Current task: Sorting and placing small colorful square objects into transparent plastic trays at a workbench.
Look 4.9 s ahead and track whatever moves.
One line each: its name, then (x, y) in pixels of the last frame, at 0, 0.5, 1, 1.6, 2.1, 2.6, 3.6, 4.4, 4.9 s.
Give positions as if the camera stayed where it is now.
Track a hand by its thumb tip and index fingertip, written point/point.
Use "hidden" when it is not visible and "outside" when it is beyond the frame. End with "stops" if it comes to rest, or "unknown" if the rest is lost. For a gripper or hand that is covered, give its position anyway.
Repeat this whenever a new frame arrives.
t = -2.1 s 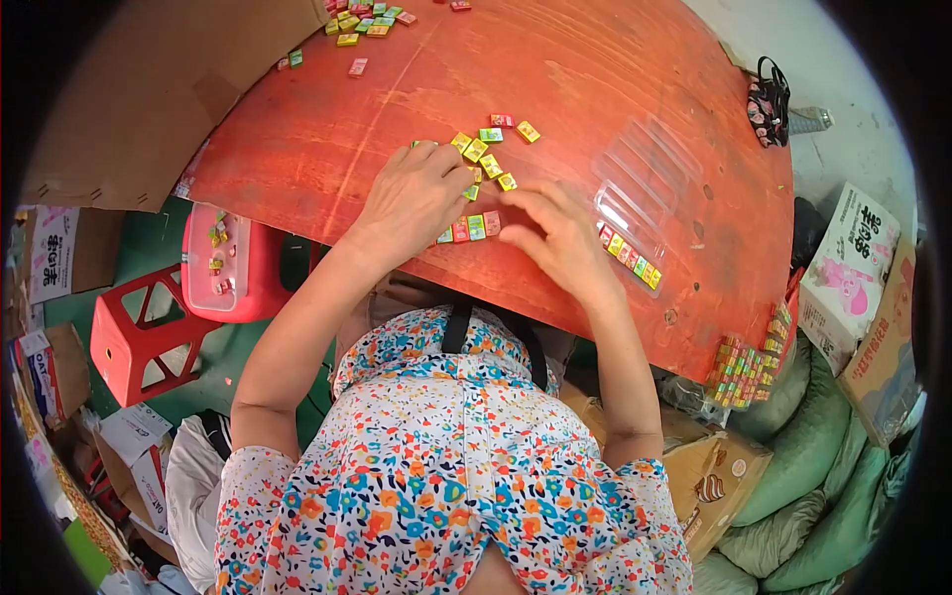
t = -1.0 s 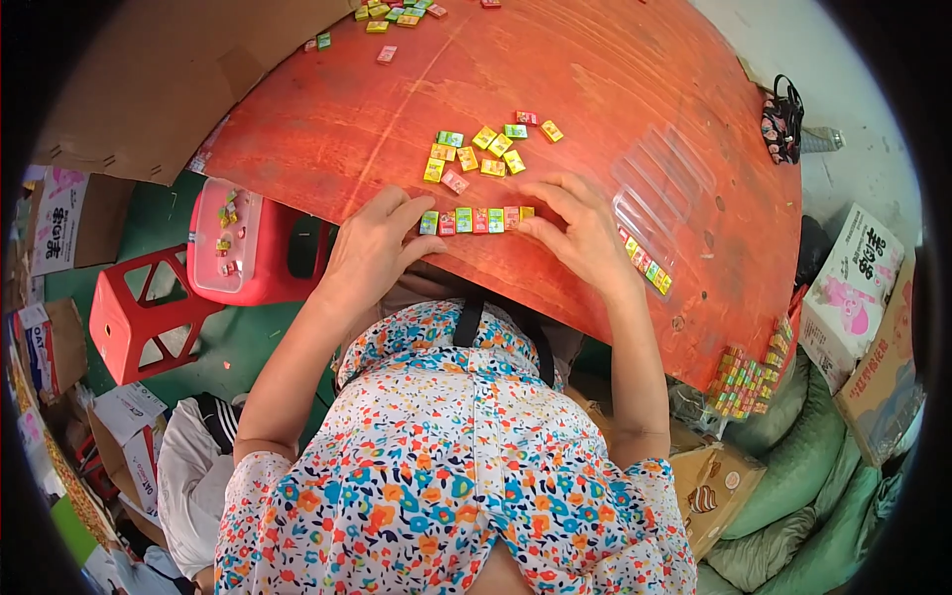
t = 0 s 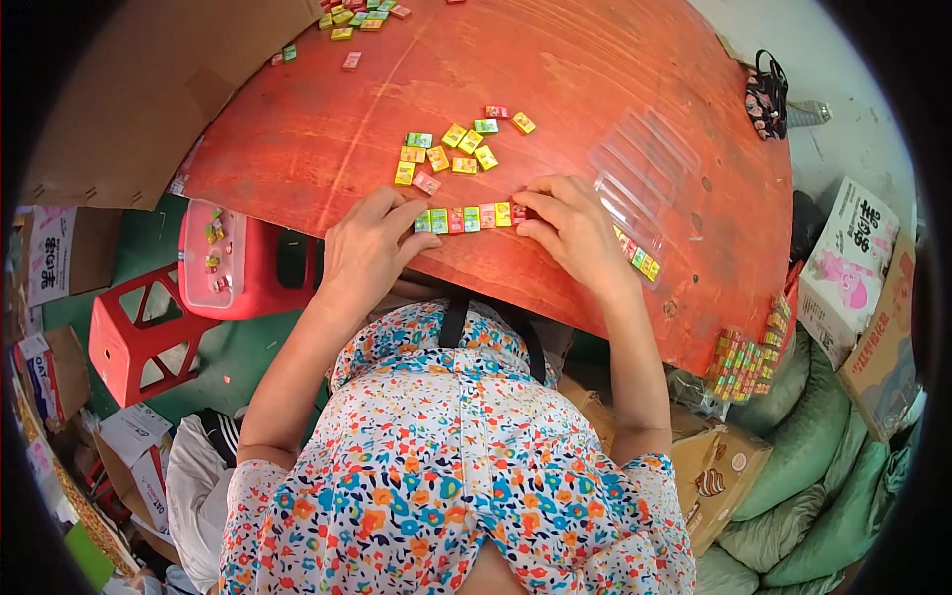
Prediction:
clear plastic tray of candies: (634, 253) (634, 253) (634, 253) (634, 253) (622, 239) (610, 234) (633, 248) stops
row of colorful wrapped candies: (472, 219) (468, 220) (473, 224) (625, 214) (616, 204) (618, 204) (634, 218) stops
left hand: (430, 241)/(418, 210) (417, 249)/(404, 204) (444, 240)/(442, 208) (603, 214)/(610, 190) (573, 247)/(599, 186) (592, 253)/(599, 182) (426, 209)/(419, 172) (459, 218)/(451, 186) (436, 193)/(428, 176)
right hand: (525, 225)/(522, 197) (499, 180)/(499, 148) (497, 240)/(497, 209) (635, 236)/(643, 214) (605, 244)/(626, 206) (613, 249)/(633, 209) (500, 195)/(498, 171) (511, 201)/(503, 174) (519, 205)/(508, 179)

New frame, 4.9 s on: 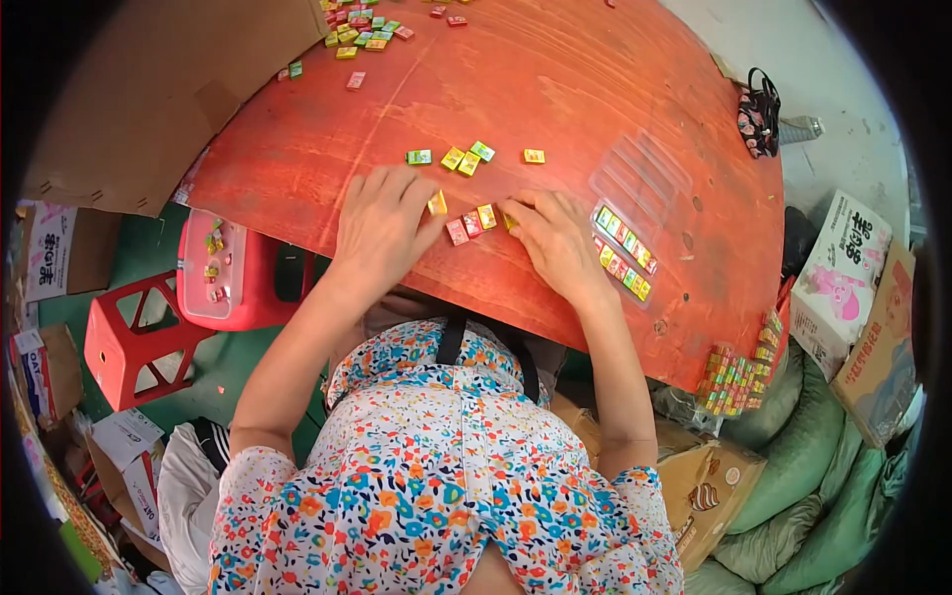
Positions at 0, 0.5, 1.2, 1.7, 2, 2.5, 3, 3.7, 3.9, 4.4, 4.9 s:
handful of colorful wrapped candies: (361, 31) (361, 31) (359, 12) (420, 96) (389, 143) stops
left hand: (436, 214)/(429, 197) (433, 254)/(432, 221) (423, 24)/outside (455, 91)/(454, 65) (409, 135)/(408, 77) (446, 265)/(441, 224) (504, 236)/(495, 210) (429, 264)/(416, 216) (443, 253)/(437, 212) (441, 258)/(436, 215) (449, 251)/(446, 214)
right hand: (517, 227)/(507, 201) (475, 168)/(467, 142) (428, 104)/(428, 75) (494, 65)/(481, 57) (490, 69)/(485, 55) (494, 124)/(488, 101) (528, 221)/(521, 195) (499, 240)/(493, 194) (490, 241)/(477, 200) (539, 176)/(530, 151) (515, 233)/(518, 195)

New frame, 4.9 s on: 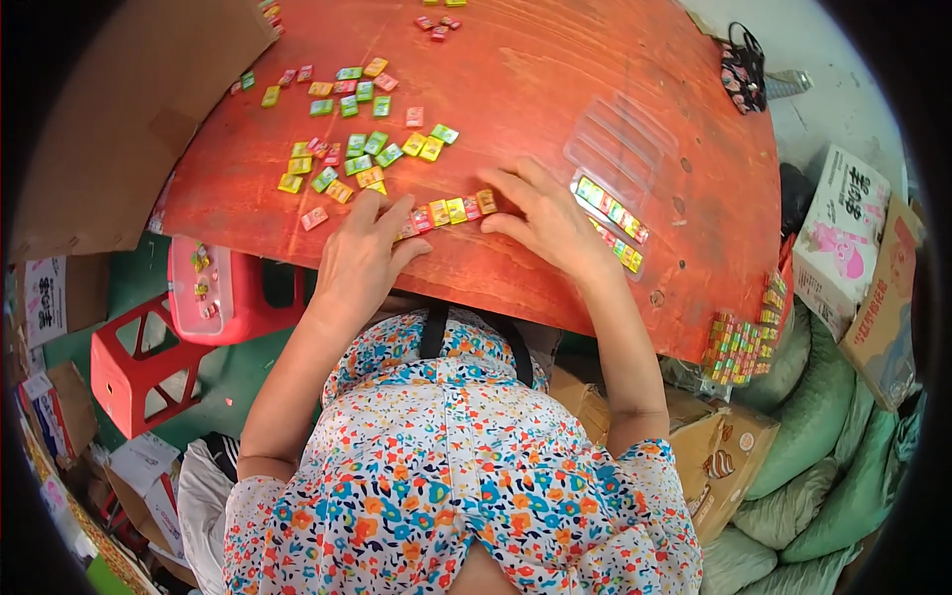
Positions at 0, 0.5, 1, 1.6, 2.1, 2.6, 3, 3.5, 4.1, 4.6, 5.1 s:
clear plastic tray of candies: (613, 245) (613, 245) (613, 245) (592, 234) (590, 272) (604, 275) stops
clear plastic tray: (611, 210) (611, 210) (611, 210) (587, 196) (592, 234) (606, 241) stops
clear plastic tray: (608, 168) (608, 168) (608, 168) (591, 168) (592, 199) (603, 208) stops
row of colorful wrapped candies: (611, 210) (611, 210) (611, 210) (579, 192) (583, 229) (606, 241) stops
row of yellow and pink candies: (448, 211) (556, 197) (600, 173) (578, 162) (582, 194) (603, 208) stops
left hand: (419, 243)/(410, 205) (526, 195)/(530, 171) (569, 165)/(582, 141) (562, 210)/(570, 148) (537, 279)/(536, 199) (348, 209)/(291, 153) (339, 156)/(339, 125) (358, 199)/(377, 169) (403, 233)/(384, 200) (384, 184)/(376, 176) (376, 235)/(377, 210)
right hand: (485, 214)/(483, 174) (569, 218)/(574, 191) (610, 192)/(619, 170) (575, 210)/(589, 163) (572, 225)/(586, 167) (365, 196)/(346, 144) (385, 162)/(376, 128) (405, 218)/(396, 188) (440, 220)/(430, 194) (432, 175)/(433, 163) (453, 201)/(439, 178)

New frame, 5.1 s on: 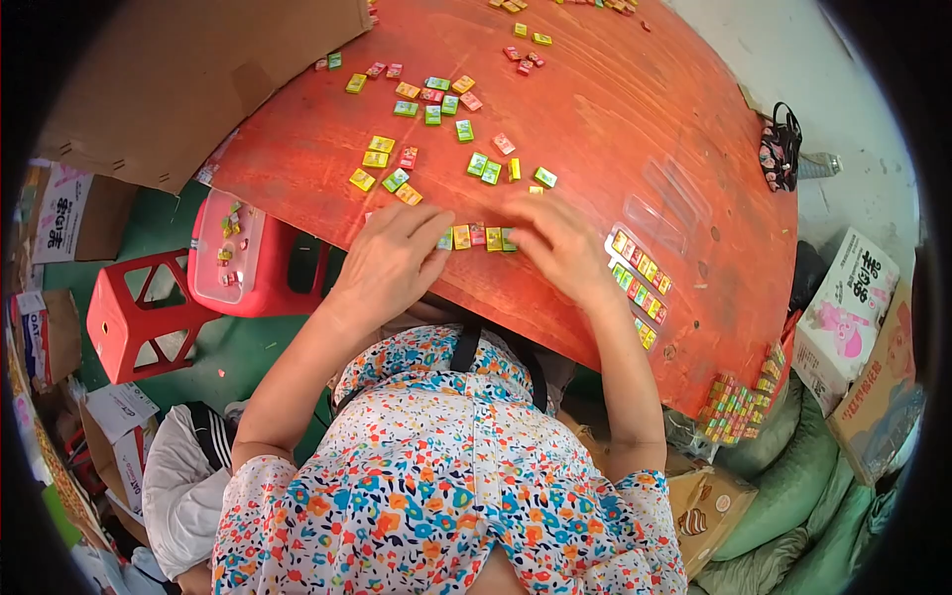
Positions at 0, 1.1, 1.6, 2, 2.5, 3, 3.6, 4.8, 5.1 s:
row of colorful wrapped candies: (478, 237) (476, 235) (475, 235) (475, 236) (475, 235) (475, 235) (477, 236) (639, 215) (636, 219)
left hand: (438, 243)/(445, 219) (425, 245)/(416, 224) (445, 260)/(449, 216) (425, 251)/(432, 209) (404, 161)/(405, 141) (431, 259)/(432, 222) (448, 252)/(452, 223) (610, 255)/(628, 195) (608, 259)/(624, 197)
right hand: (514, 228)/(508, 204) (534, 248)/(536, 213) (502, 257)/(499, 211) (501, 259)/(500, 219) (501, 257)/(502, 217) (507, 263)/(507, 217) (495, 253)/(496, 222) (639, 240)/(653, 206) (629, 254)/(645, 214)

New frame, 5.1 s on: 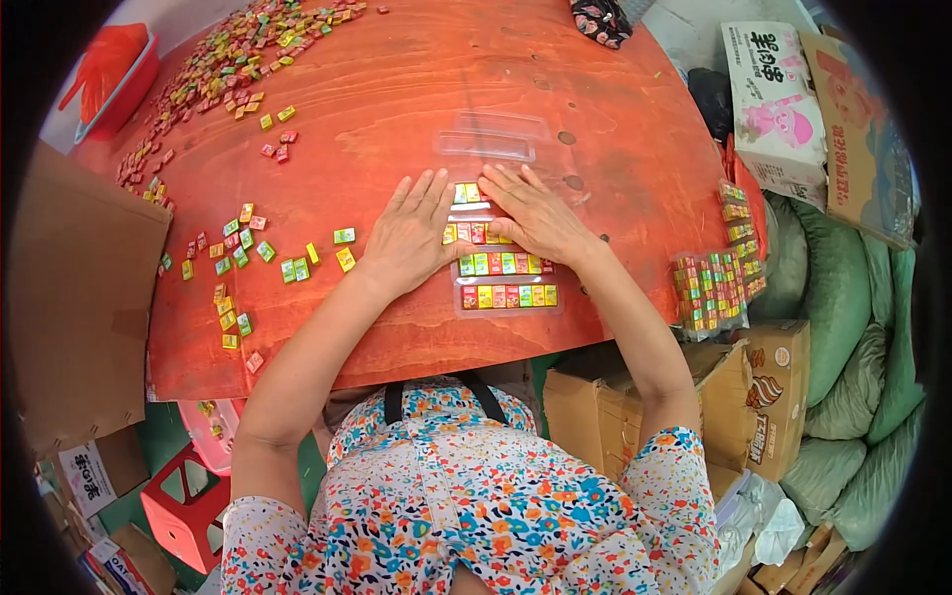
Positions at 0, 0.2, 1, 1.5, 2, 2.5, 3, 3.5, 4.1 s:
clear plastic tray of candies: (509, 296) (509, 296) (507, 303) (507, 280) (496, 241) (490, 191) (624, 280) (679, 297) (677, 296)
clear plastic tray: (506, 263) (506, 263) (506, 263) (504, 282) (493, 243) (477, 193) (608, 279) (674, 298) hidden
clear plastic tray: (491, 234) (491, 234) (491, 234) (491, 234) (492, 245) (473, 196) (604, 280) (671, 300) hidden
clear plastic tray: (479, 193) (478, 193) (487, 198) (487, 198) (487, 198) (474, 200) (602, 283) (668, 302) hidden
left hand: (469, 248)/(446, 182) (470, 249)/(445, 184) (457, 296)/(442, 294) (461, 274)/(444, 268) (448, 232)/(426, 217) (435, 175)/(417, 174) (579, 233)/(568, 220) (649, 271)/(645, 246) (525, 162)/(504, 118)
right hand: (489, 226)/(481, 177) (488, 228)/(479, 178) (549, 289)/(556, 274) (546, 268)/(555, 250) (531, 233)/(542, 217) (513, 184)/(523, 183) (631, 295)/(627, 289) (675, 323)/(668, 313) (615, 329)/(610, 323)

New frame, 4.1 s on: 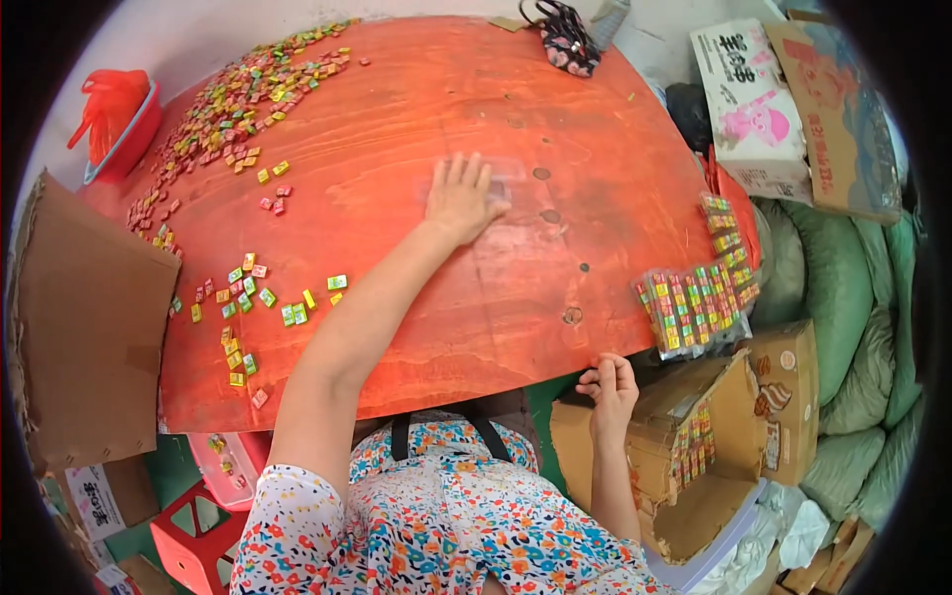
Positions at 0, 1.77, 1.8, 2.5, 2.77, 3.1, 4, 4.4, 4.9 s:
stack of clear plastic trays: hidden hidden hidden (362, 330) (378, 353) (378, 358) (387, 360) stops
clear plastic tray: hidden hidden hidden hidden hidden (401, 348) (450, 264) stops
right hand: (605, 360)/(600, 356) (474, 299)/(474, 284) (477, 298)/(477, 285) (400, 363)/(410, 346) (408, 390)/(410, 387) (423, 367)/(428, 380) (429, 381)/(431, 383) (464, 311)/(479, 308) (431, 383)/(430, 384)

